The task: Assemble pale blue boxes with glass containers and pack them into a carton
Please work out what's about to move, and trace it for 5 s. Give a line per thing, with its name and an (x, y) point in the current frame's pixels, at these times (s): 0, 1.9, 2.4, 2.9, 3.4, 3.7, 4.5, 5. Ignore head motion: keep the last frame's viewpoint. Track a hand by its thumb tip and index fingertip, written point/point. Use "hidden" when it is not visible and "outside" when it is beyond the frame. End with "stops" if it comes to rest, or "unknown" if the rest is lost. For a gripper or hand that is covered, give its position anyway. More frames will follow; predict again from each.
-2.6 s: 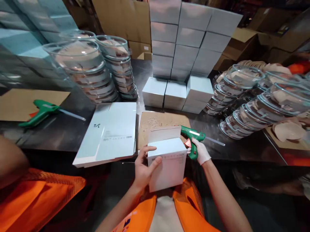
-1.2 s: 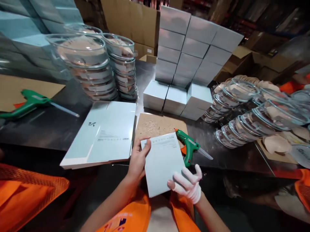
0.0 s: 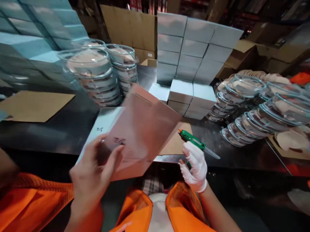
green hot glue gun: (192, 140) (192, 140) (194, 144) (194, 152) (193, 167) (205, 161) (196, 143) (196, 143)
pale blue box: (138, 132) (175, 175) (160, 169) (171, 166) (170, 168) (171, 169) (174, 177) (170, 187)
left hand: (121, 147)/(109, 135) (170, 192)/(164, 173) (152, 175)/(148, 168) (168, 164)/(166, 157) (169, 167)/(167, 161) (165, 166)/(162, 160) (166, 171)/(160, 161) (163, 171)/(161, 167)
right hand: (182, 162)/(183, 150) (191, 166)/(198, 157) (194, 154)/(196, 157) unknown

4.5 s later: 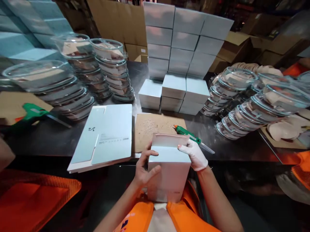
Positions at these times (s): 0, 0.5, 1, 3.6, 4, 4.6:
pale blue box: (168, 169) (164, 179) (170, 161) (166, 152) (161, 154) (162, 154)
round glass container set: (287, 101) (287, 101) (287, 101) (160, 154) (161, 154) hidden
left hand: (160, 164)/(155, 155) (157, 164)/(155, 161) (149, 143)/(145, 140) (147, 168)/(147, 147) (145, 170)/(152, 159) (148, 175)/(146, 155)
right hand: (178, 144)/(174, 142) (173, 166)/(167, 160) (184, 189)/(183, 187) (184, 162)/(193, 138) unknown

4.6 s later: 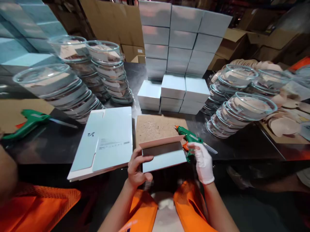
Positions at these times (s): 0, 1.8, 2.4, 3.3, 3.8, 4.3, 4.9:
green hot glue gun: (189, 136) (200, 153) (186, 137) stops
pale blue box: (164, 158) (163, 168) (171, 175) (165, 172) (145, 163) (111, 138) (148, 83)
pale blue box: (106, 140) (106, 140) (106, 140) (106, 140) (106, 140) (106, 140) (114, 135)
left hand: (151, 181)/(148, 159) (158, 162)/(152, 157) (161, 165)/(155, 159) (159, 160)/(156, 159) (130, 141)/(131, 139) (99, 128)/(88, 123) (84, 139)/(73, 133)
right hand: (193, 147)/(189, 146) (191, 160)/(191, 159) (181, 144)/(178, 138) (179, 161)/(179, 149) (169, 174)/(163, 179) (149, 149)/(143, 146) (149, 91)/(147, 82)

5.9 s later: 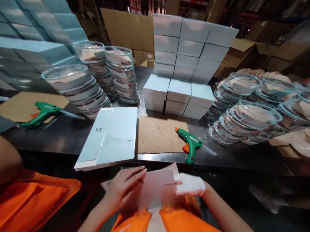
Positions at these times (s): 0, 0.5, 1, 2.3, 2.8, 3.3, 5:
green hot glue gun: (190, 142) (190, 142) (190, 142) (179, 169) (195, 159) hidden (191, 138)
pale blue box: (153, 188) (165, 171) (169, 174) (169, 157) (167, 164) (164, 167) (166, 163)
left hand: (138, 186)/(145, 170) (150, 179)/(147, 160) (159, 187)/(156, 167) (165, 161)/(164, 156) (163, 162)/(160, 157) (156, 162)/(152, 156) (165, 174)/(162, 150)

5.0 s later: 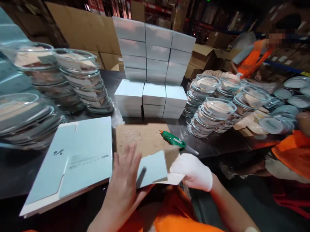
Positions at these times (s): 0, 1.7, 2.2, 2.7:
pale blue box: (153, 169) (144, 168) (147, 164) (150, 161)
round glass container set: (219, 108) (153, 144) (152, 153) (150, 162)
left hand: (149, 181)/(140, 158) (127, 182)/(125, 156) unknown

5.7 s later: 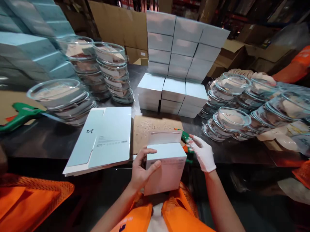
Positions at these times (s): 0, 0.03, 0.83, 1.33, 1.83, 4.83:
pale blue box: (164, 164) (166, 165) (167, 164) (207, 96) (200, 83) (198, 84)
pale blue box: (103, 139) (103, 139) (103, 139) (103, 139) hidden (164, 157)
left hand: (158, 161)/(154, 155) (159, 161)/(155, 156) (154, 147)/(152, 148) (154, 143)/(142, 124) unknown
right hand: (187, 141)/(186, 139) (185, 141)/(184, 138) (175, 174)/(182, 148) (201, 116)/(208, 103) (191, 110)/(199, 96) unknown

